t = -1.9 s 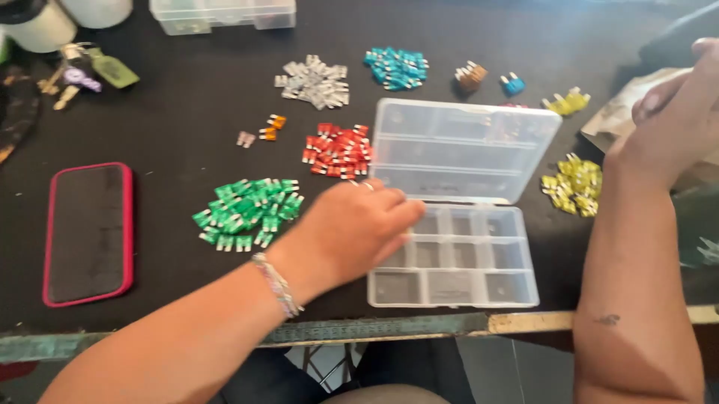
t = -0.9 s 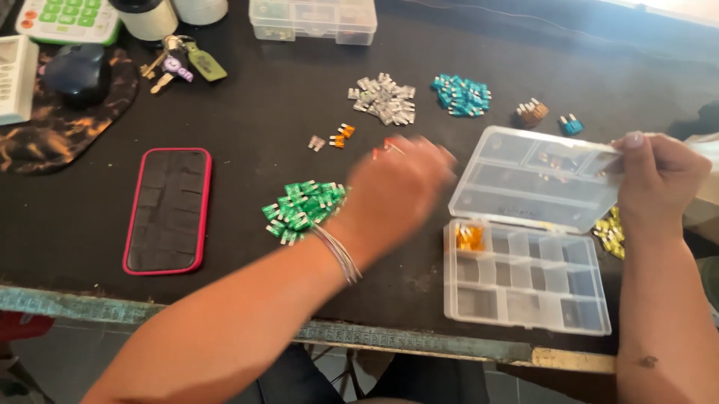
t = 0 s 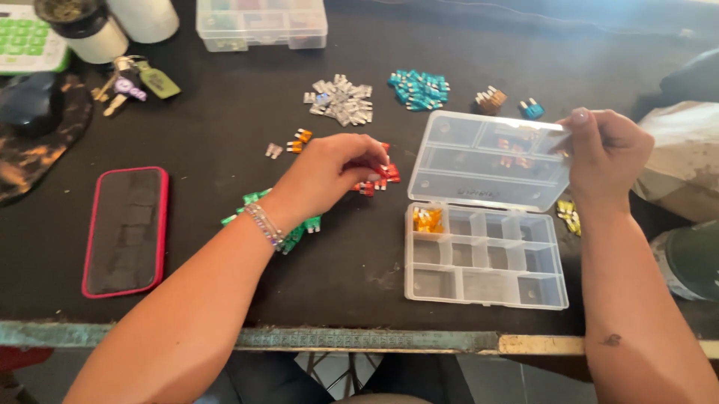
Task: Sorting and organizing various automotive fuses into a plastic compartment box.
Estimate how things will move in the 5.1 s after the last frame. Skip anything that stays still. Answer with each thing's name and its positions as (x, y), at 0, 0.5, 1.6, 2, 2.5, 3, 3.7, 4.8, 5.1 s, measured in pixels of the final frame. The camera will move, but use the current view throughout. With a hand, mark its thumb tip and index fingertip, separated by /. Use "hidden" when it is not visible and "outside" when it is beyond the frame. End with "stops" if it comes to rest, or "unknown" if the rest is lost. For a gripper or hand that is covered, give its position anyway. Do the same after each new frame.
clear plastic compartment box with hinged lid: (483, 209) (481, 211) (468, 218) stops
red blade fuse: (382, 172) (391, 176) (442, 216) (442, 235) (434, 232) stops
red blade fuse: hidden hidden hidden hidden hidden hidden hidden (445, 198) (448, 214)
left hand: (372, 172)/(384, 167) (380, 175)/(389, 177) (426, 221)/(443, 207) (413, 250)/(415, 225) (403, 246)/(401, 216) (361, 178)/(352, 158) (360, 174)/(349, 172) (427, 207)/(444, 201) (427, 218)/(449, 216)
right hand: (578, 108)/(562, 129) (577, 111)/(557, 133) (443, 226)/(446, 220) (444, 233)/(449, 229) (442, 225)/(449, 221) (458, 204)/(465, 207) (453, 210)/(457, 213) (444, 217)/(448, 193) (448, 220)/(446, 213)

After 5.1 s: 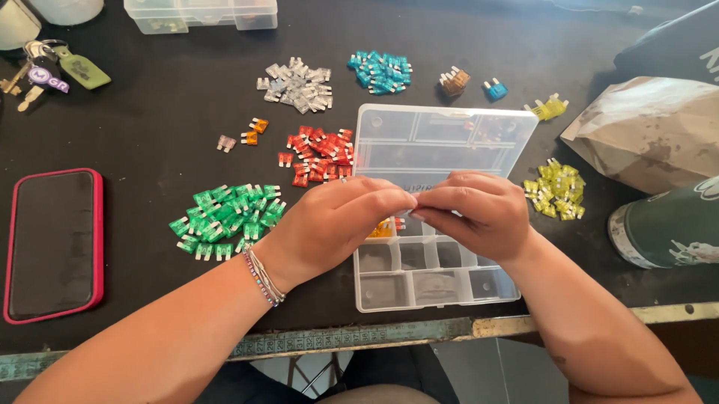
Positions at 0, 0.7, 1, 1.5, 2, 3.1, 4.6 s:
red blade fuse: (412, 203) (402, 221) (404, 222) stops
red blade fuse: hidden hidden hidden (317, 135) (374, 162) (410, 212) (410, 223)
left hand: (391, 208)/(413, 204) (282, 154)/(281, 153) (291, 163)/(280, 159) (311, 143)/(306, 139) (361, 162)/(372, 154) (312, 161)/(313, 123) (299, 145)/(309, 127)
right hand: (413, 209)/(410, 201) (417, 219)/(417, 217) (416, 218)/(414, 218) (419, 207)/(420, 208) (418, 192)/(417, 180) (418, 209)/(420, 211) (421, 197)/(424, 201)

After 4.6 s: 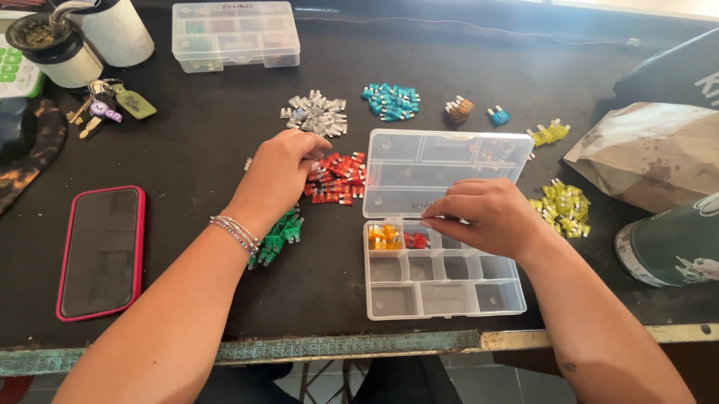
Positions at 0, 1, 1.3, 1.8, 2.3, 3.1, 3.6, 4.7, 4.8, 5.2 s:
red blade fuse: hidden hidden hidden hidden (318, 180) (419, 222) (414, 223) (417, 238) stops
left hand: (317, 167)/(325, 151) (401, 232)/(422, 222) (406, 237)/(426, 227) (309, 189)/(312, 166) (311, 187)/(310, 175) (401, 229)/(426, 225) (328, 185)/(385, 157) (316, 186)/(316, 181) (314, 184)/(314, 182) (312, 175)/(315, 171)
right hand: (428, 214)/(431, 218) (417, 237)/(418, 227) (419, 235)/(422, 235) (424, 231)/(423, 230) (424, 228)/(422, 228) (417, 228)/(419, 224) (424, 225)/(428, 221) stops

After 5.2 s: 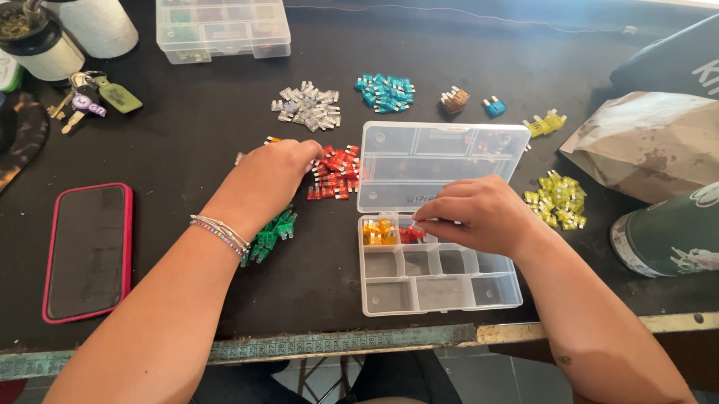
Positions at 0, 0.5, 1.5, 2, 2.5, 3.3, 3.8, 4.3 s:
left hand: (304, 169)/(308, 165) (330, 153)/(336, 147) (405, 226)/(418, 217) (363, 176)/(368, 160) (314, 165)/(319, 158) (324, 164)/(339, 154) (394, 234)/(415, 213) (393, 231)/(410, 213)

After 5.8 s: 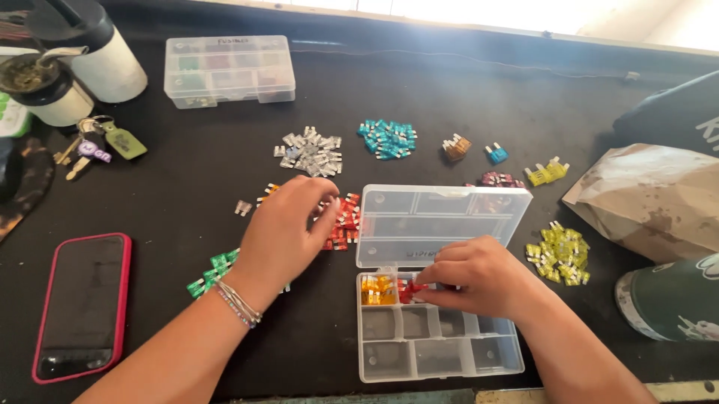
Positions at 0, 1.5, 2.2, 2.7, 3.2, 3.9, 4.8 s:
red blade fuse: hidden hidden hidden (319, 225) (352, 243) (414, 275) (412, 287)
left hand: (336, 208)/(336, 200) (395, 280)/(405, 281) (316, 232)/(311, 223) (306, 242)/(300, 241) (368, 248)/(383, 232) (394, 282)/(415, 268) (315, 244)/(320, 208)
right hand: (415, 290)/(422, 287) (415, 284)/(414, 278) (424, 285)/(422, 280) (425, 274)/(423, 274) (422, 269)/(418, 260) (416, 278)/(414, 274) (423, 274)/(424, 276)

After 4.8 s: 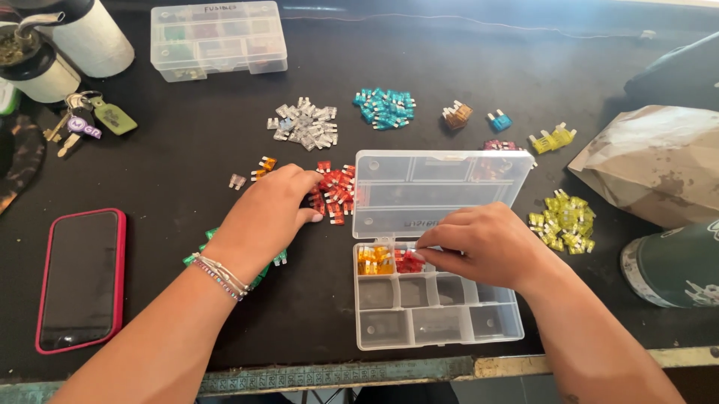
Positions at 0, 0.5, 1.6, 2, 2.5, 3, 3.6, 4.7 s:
red blade fuse: hidden hidden (323, 190) (339, 173) (408, 246) (408, 250) (409, 255) (410, 259)
left hand: (312, 220)/(316, 184) (319, 211)/(317, 200) (317, 206)/(314, 197) (329, 180)/(334, 166) (389, 253)/(409, 249) (396, 269)/(419, 266) (365, 227)/(396, 217) (313, 195)/(322, 166)
right hand: (420, 247)/(422, 249) (421, 248)/(420, 248) (420, 250)/(419, 249) (415, 247)/(413, 240) (408, 255)/(409, 245) (415, 252)/(414, 249) (418, 245)/(418, 244) (417, 269)/(419, 261)

